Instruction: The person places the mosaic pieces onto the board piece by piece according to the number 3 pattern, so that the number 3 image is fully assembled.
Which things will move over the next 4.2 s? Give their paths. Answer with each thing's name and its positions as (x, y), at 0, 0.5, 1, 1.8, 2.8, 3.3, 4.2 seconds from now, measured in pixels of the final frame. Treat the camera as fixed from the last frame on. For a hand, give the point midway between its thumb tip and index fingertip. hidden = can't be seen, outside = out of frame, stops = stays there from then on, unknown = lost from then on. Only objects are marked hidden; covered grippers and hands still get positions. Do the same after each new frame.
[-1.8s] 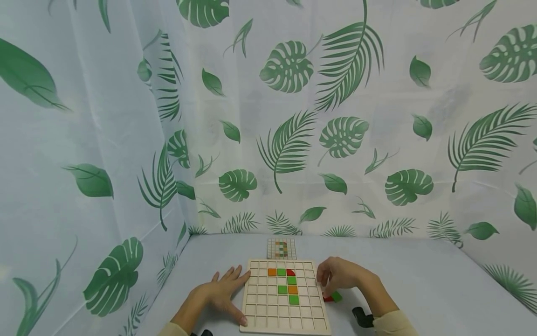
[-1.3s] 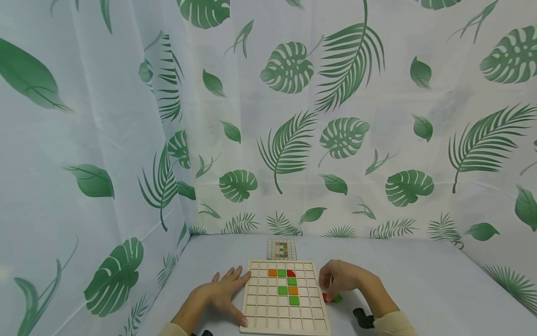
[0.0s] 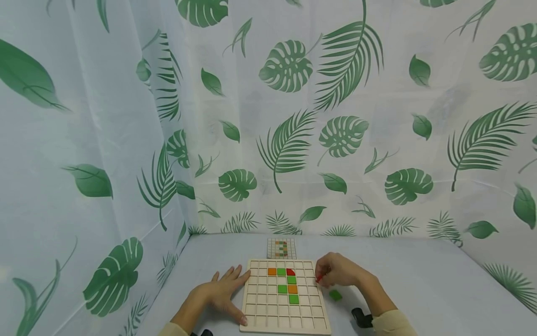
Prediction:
red quarter-circle mosaic piece: (319, 279) (313, 276) (307, 278) (295, 288) (293, 304) (292, 308) (293, 309)
right hand: (327, 281) (320, 276) (313, 278) (304, 285) (302, 302) (301, 305) (303, 307)

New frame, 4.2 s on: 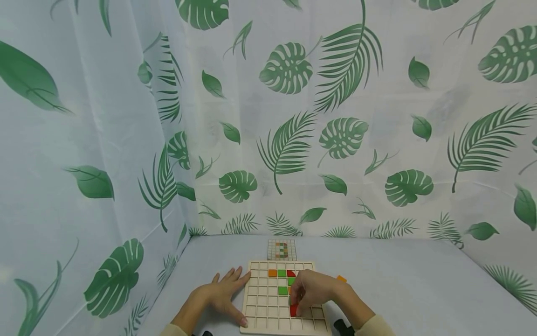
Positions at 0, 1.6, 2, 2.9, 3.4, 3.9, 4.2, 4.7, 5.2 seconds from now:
green square mosaic piece: (336, 298) (336, 298) (336, 298) (336, 298) (336, 298) (336, 298) (334, 296) (332, 294) (328, 288)
right hand: (303, 308) (304, 308) (305, 295) (319, 279) (331, 280) (342, 289) (345, 294) (342, 294) (338, 287)

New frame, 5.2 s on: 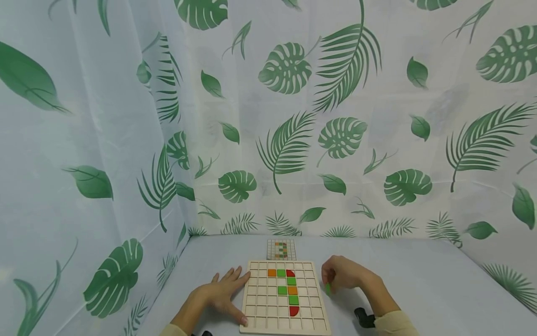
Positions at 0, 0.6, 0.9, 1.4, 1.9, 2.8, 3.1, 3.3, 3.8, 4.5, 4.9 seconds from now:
green square mosaic piece: (327, 287) (318, 276) (309, 272) (299, 272) (292, 275) (285, 286) (283, 291) (283, 295) (283, 303) (283, 307) (283, 308)
right hand: (337, 286) (323, 274) (314, 268) (305, 269) (300, 272) (292, 281) (291, 288) (291, 291) (290, 298) (289, 303) (289, 303)

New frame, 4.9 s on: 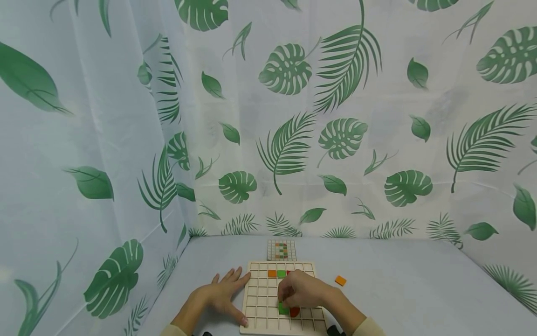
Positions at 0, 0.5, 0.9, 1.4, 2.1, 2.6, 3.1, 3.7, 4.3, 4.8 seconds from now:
right hand: (290, 304) (290, 307) (292, 310) (291, 311) (291, 300) (293, 285) (301, 271) (316, 263) (327, 266) (338, 272)

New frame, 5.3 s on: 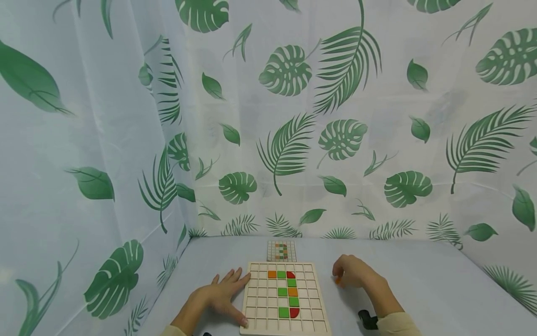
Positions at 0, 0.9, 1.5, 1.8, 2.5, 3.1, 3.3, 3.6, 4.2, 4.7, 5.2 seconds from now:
orange square mosaic piece: (337, 280) (335, 283) (327, 280) (321, 274) (308, 269) (295, 270) (291, 272) (286, 276) (276, 293) (273, 303) (272, 309)
right hand: (346, 280) (347, 283) (336, 278) (328, 272) (313, 265) (299, 268) (297, 269) (291, 274) (283, 291) (280, 301) (278, 306)

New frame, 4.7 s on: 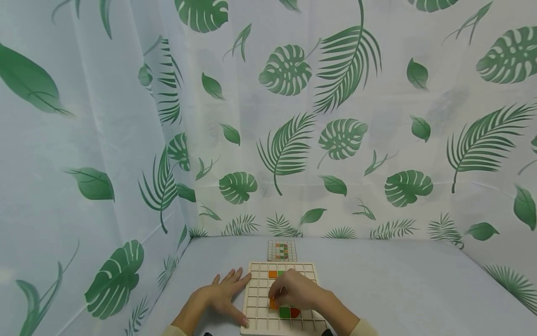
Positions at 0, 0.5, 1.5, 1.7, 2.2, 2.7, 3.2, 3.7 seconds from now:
right hand: (280, 301) (279, 305) (280, 311) (280, 312) (281, 314) (280, 300) (296, 275) unknown

